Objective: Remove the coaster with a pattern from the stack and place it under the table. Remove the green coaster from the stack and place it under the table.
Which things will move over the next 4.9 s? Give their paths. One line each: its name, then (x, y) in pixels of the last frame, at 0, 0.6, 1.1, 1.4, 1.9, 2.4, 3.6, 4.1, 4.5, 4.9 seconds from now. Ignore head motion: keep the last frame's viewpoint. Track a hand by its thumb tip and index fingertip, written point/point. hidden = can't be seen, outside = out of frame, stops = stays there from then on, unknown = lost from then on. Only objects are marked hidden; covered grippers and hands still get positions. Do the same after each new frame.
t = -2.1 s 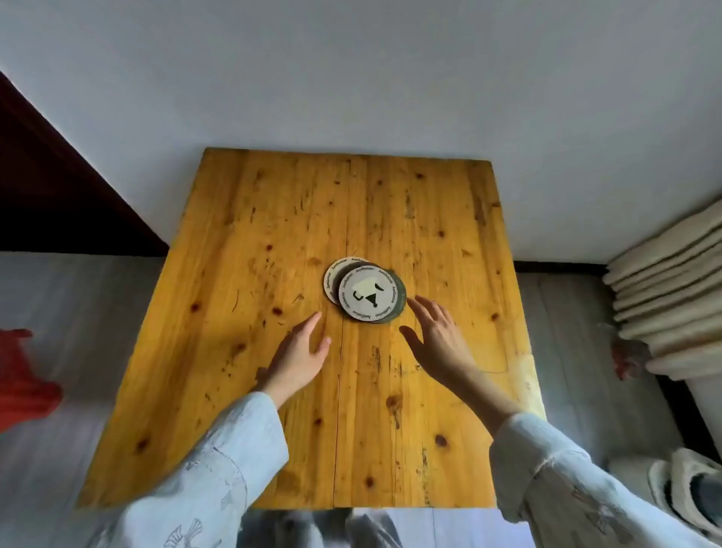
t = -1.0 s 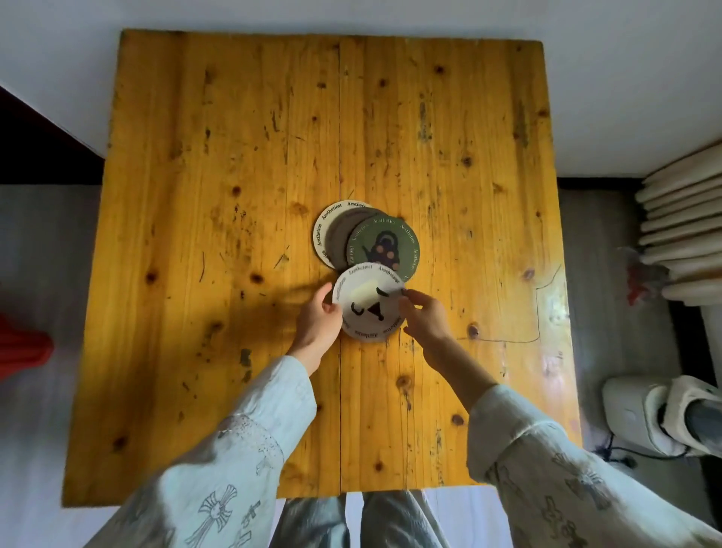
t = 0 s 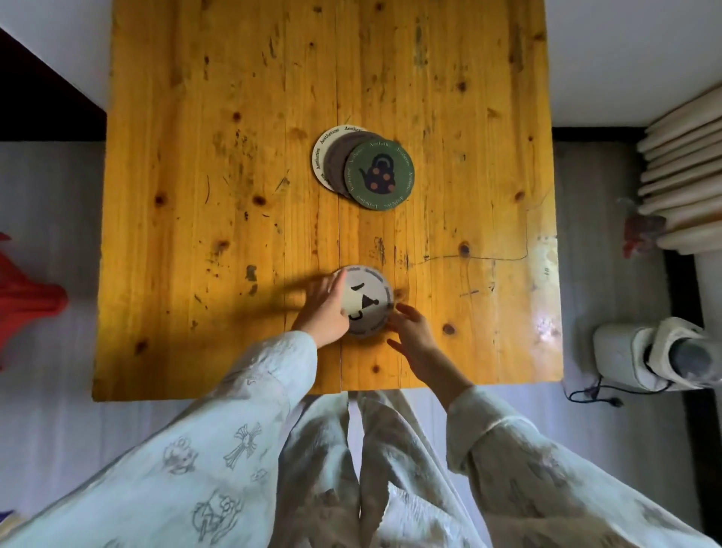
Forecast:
light gray coaster with teapot pattern: (361, 301) (361, 311) (345, 336) (344, 340) (341, 352) stops
left hand: (339, 310)/(342, 267) (334, 310)/(335, 277) (306, 345)/(310, 322) (308, 343)/(315, 315) (304, 361)/(313, 331) (302, 349)/(303, 325) outside outside (625, 159)/(607, 155) (520, 184)/(495, 184)
right hand: (390, 313)/(392, 307) (396, 320)/(390, 313) (383, 328)/(374, 320) (384, 338)/(375, 327) (379, 349)/(370, 336) (382, 346)/(371, 354) outside outside outside/(687, 78) (565, 70)/(541, 90)

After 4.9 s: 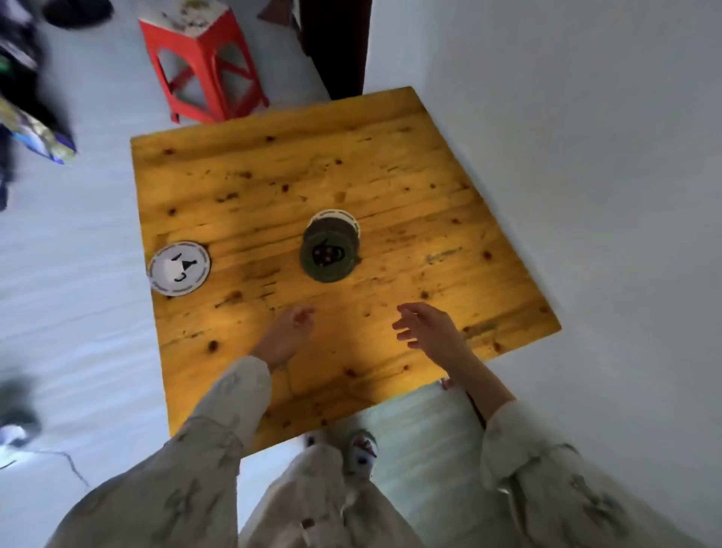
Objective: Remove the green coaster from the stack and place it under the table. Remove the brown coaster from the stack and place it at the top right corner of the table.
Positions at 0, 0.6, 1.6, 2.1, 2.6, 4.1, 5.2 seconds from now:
green coaster with dotted teapot: (328, 255) (328, 256) (346, 319) (362, 351) (364, 364) (369, 370) (368, 370)
brown coaster with coffee cup: (332, 229) (332, 229) (332, 229) (332, 229) (332, 229) (332, 229) (346, 256)
left hand: (312, 316)/(317, 309) (300, 267)/(296, 245) (320, 318)/(315, 299) (339, 366)/(332, 344) (338, 380)/(337, 356) (336, 374)/(342, 362) (322, 249)/(318, 240)
right hand: (402, 311)/(393, 310) (358, 263)/(354, 259) (385, 319)/(381, 318) (391, 331)/(381, 339) (394, 343)/(383, 342) (398, 347)/(391, 349) (371, 243)/(365, 245)

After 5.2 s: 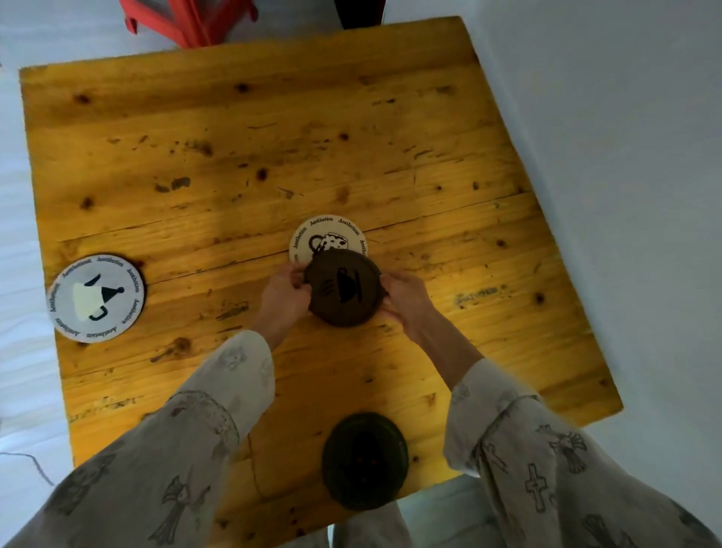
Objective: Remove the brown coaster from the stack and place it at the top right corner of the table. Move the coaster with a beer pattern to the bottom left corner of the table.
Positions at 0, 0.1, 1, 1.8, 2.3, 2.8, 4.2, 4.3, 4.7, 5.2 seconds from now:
brown coaster with coffee cup: (343, 288) (362, 283) (486, 257) (505, 216) (503, 211) stops
left hand: (309, 285)/(304, 264) (324, 281)/(325, 260) (463, 281)/(463, 236) (501, 245)/(483, 204) (505, 240)/(484, 200) (497, 244)/(486, 201) outside outside outside outside
right hand: (382, 280)/(371, 276) (402, 278)/(392, 273) (487, 294)/(508, 261) (524, 241)/(532, 218) (526, 235)/(532, 210) (522, 247)/(539, 220) outside outside outside outside

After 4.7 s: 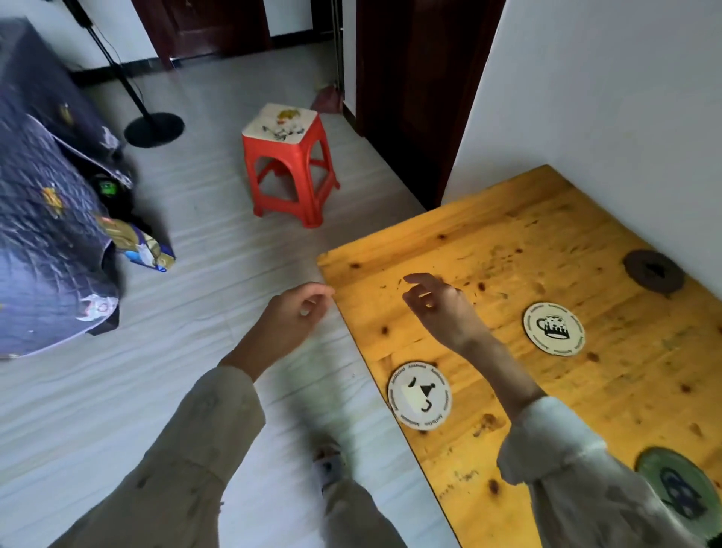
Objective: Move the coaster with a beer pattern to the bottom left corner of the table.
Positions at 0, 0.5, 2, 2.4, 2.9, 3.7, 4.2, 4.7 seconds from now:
cream coaster with beer mug pattern: (554, 329) (554, 329) (554, 329) (554, 329) (554, 327) (474, 245) (471, 233) (476, 215)
left hand: (330, 297)/(338, 292) (286, 160)/(297, 159) (494, 168)/(505, 180) (494, 224)/(513, 235) (490, 250)/(532, 257) (482, 216)/(500, 228) (478, 212)/(500, 230) (482, 200)/(503, 214)
right hand: (406, 291)/(405, 273) (345, 161)/(347, 159) (500, 192)/(509, 205) (522, 258)/(535, 275) (550, 313)/(570, 348) (463, 242)/(494, 257) (464, 236)/(466, 257) (471, 220)/(471, 236)

